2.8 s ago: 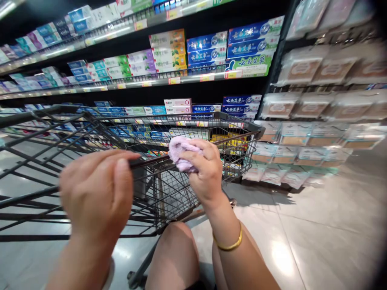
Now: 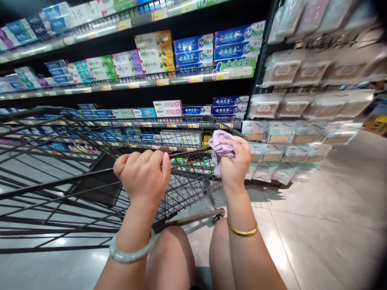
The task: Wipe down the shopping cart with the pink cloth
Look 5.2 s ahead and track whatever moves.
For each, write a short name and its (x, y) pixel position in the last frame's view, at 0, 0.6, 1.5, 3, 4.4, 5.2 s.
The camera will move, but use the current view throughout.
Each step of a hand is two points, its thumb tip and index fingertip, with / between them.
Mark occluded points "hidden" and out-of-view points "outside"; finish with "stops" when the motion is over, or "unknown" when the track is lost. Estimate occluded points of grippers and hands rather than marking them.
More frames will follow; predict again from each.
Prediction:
black wire shopping cart: (118, 177) (121, 176) (132, 172) (125, 175) (140, 172) (128, 175)
pink cloth: (221, 148) (197, 153) (218, 146) (213, 151) (220, 154) (207, 165)
left hand: (165, 156)/(162, 166) (158, 161)/(155, 169) (198, 151)/(195, 153) (187, 155)/(188, 150) (212, 150)/(207, 157) (200, 149)/(195, 157)
right hand: (223, 155)/(218, 143) (207, 158)/(198, 152) (224, 156)/(215, 145) (220, 159)/(210, 151) (230, 163)/(220, 157) (216, 169)/(205, 165)

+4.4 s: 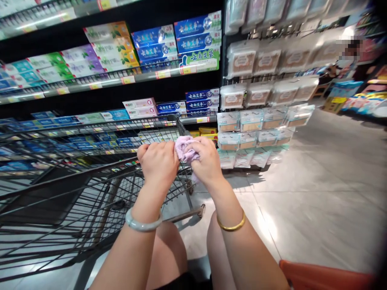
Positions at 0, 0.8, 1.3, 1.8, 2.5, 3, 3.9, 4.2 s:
black wire shopping cart: (91, 181) (78, 187) (72, 188) (80, 183) (76, 182) (68, 189) (47, 205) (44, 207)
pink cloth: (186, 150) (178, 162) (180, 172) (180, 164) (176, 167) (171, 180) (168, 183) (167, 188)
left hand: (176, 147)/(174, 154) (165, 147)/(162, 156) (162, 149)/(159, 157) stops
right hand: (197, 157)/(186, 153) (187, 165)/(176, 162) (186, 170)/(178, 171) (187, 168)/(178, 165) (180, 170)/(171, 167) (175, 178)/(168, 181) (166, 182)/(161, 184) (163, 185)/(159, 187)

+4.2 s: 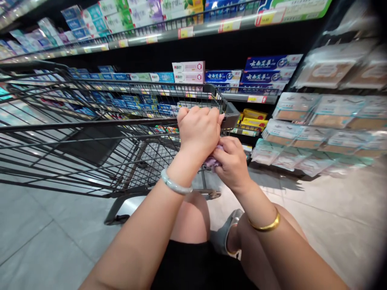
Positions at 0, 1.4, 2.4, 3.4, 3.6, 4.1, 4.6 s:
black wire shopping cart: (115, 139) (137, 132) (145, 129) (138, 110) (148, 107) (158, 104) (147, 107)
pink cloth: (213, 160) (233, 150) (239, 127) (214, 126) (211, 129) (198, 123) (200, 124)
left hand: (222, 114)/(214, 125) (217, 121)/(206, 130) (201, 134)/(198, 140) (183, 124)/(175, 136) (196, 120)/(187, 133) (186, 120)/(179, 135) (185, 121)/(180, 137)
right hand: (209, 155)/(204, 156) (236, 143)/(235, 138) (241, 132)/(240, 122) (217, 131)/(215, 124) (211, 134)/(207, 124) (201, 133)/(197, 124) (202, 135)/(199, 126)

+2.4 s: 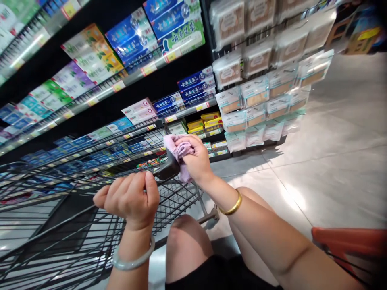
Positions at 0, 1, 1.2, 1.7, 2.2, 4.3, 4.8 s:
black wire shopping cart: (88, 205) (83, 188) (90, 182) (101, 172) (92, 180) hidden (67, 199)
pink cloth: (178, 151) (161, 159) (162, 161) (148, 163) (151, 163) hidden (150, 153)
left hand: (148, 176)/(149, 181) (132, 175)/(132, 186) (140, 166)/(140, 177) (134, 168)/(134, 183) (134, 170)/(136, 184) unknown
right hand: (183, 153)/(176, 148) (166, 162)/(159, 158) (165, 164)/(156, 160) (156, 168)/(147, 165) (158, 170)/(150, 165) unknown

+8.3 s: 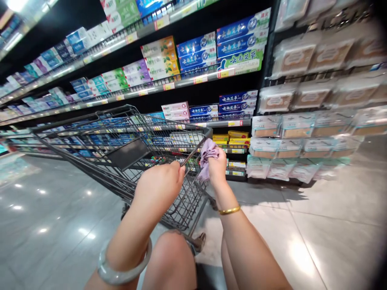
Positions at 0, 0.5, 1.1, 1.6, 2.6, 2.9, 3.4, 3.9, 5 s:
black wire shopping cart: (142, 161) (145, 164) (137, 165) (136, 173) (121, 184) (123, 185) (126, 183) (127, 179) (130, 174)
pink cloth: (207, 156) (218, 155) (207, 172) (219, 184) (211, 197) (207, 200) (213, 169) (227, 170) (206, 181)
left hand: (182, 169)/(175, 176) (187, 177)/(179, 187) (189, 187)/(181, 197) (191, 198)/(182, 208) (190, 206)/(185, 212) (191, 203)/(185, 209) (193, 200)/(184, 207) (191, 195)/(183, 203) (187, 181)/(180, 189)
right hand: (210, 156)/(209, 151) (221, 152)/(220, 147) (215, 177)/(211, 170) (224, 190)/(221, 183) (219, 204)/(207, 198) (213, 206)/(204, 199) (220, 172)/(211, 169) (232, 171)/(224, 162) (213, 185)/(208, 175)

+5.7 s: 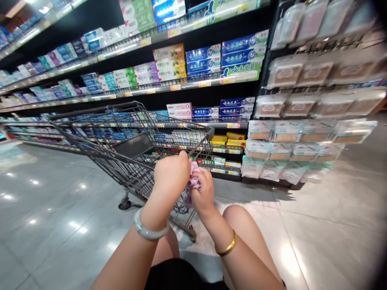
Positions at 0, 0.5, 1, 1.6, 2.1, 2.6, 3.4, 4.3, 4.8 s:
black wire shopping cart: (145, 153) (143, 154) (141, 154) (143, 156) (149, 157) (148, 157) (155, 155) (146, 158) (137, 159)
pink cloth: (193, 179) (189, 186) (189, 187) (193, 180) (205, 174) (203, 162) (212, 146) (208, 156) (188, 158)
left hand: (188, 160)/(182, 163) (189, 159)/(181, 159) (186, 155)/(179, 156) (181, 164)/(173, 165) (174, 176)/(165, 176) (173, 181)/(164, 181) (201, 152)/(194, 158) (188, 158)/(179, 165) (174, 157)/(163, 164)
right hand: (196, 185)/(191, 178) (190, 192)/(185, 188) (190, 193)/(185, 191) (199, 182)/(197, 177) (208, 175)/(206, 170) (208, 164)/(206, 160) (217, 148)/(214, 143) (209, 157)/(207, 152) (194, 163)/(190, 158)

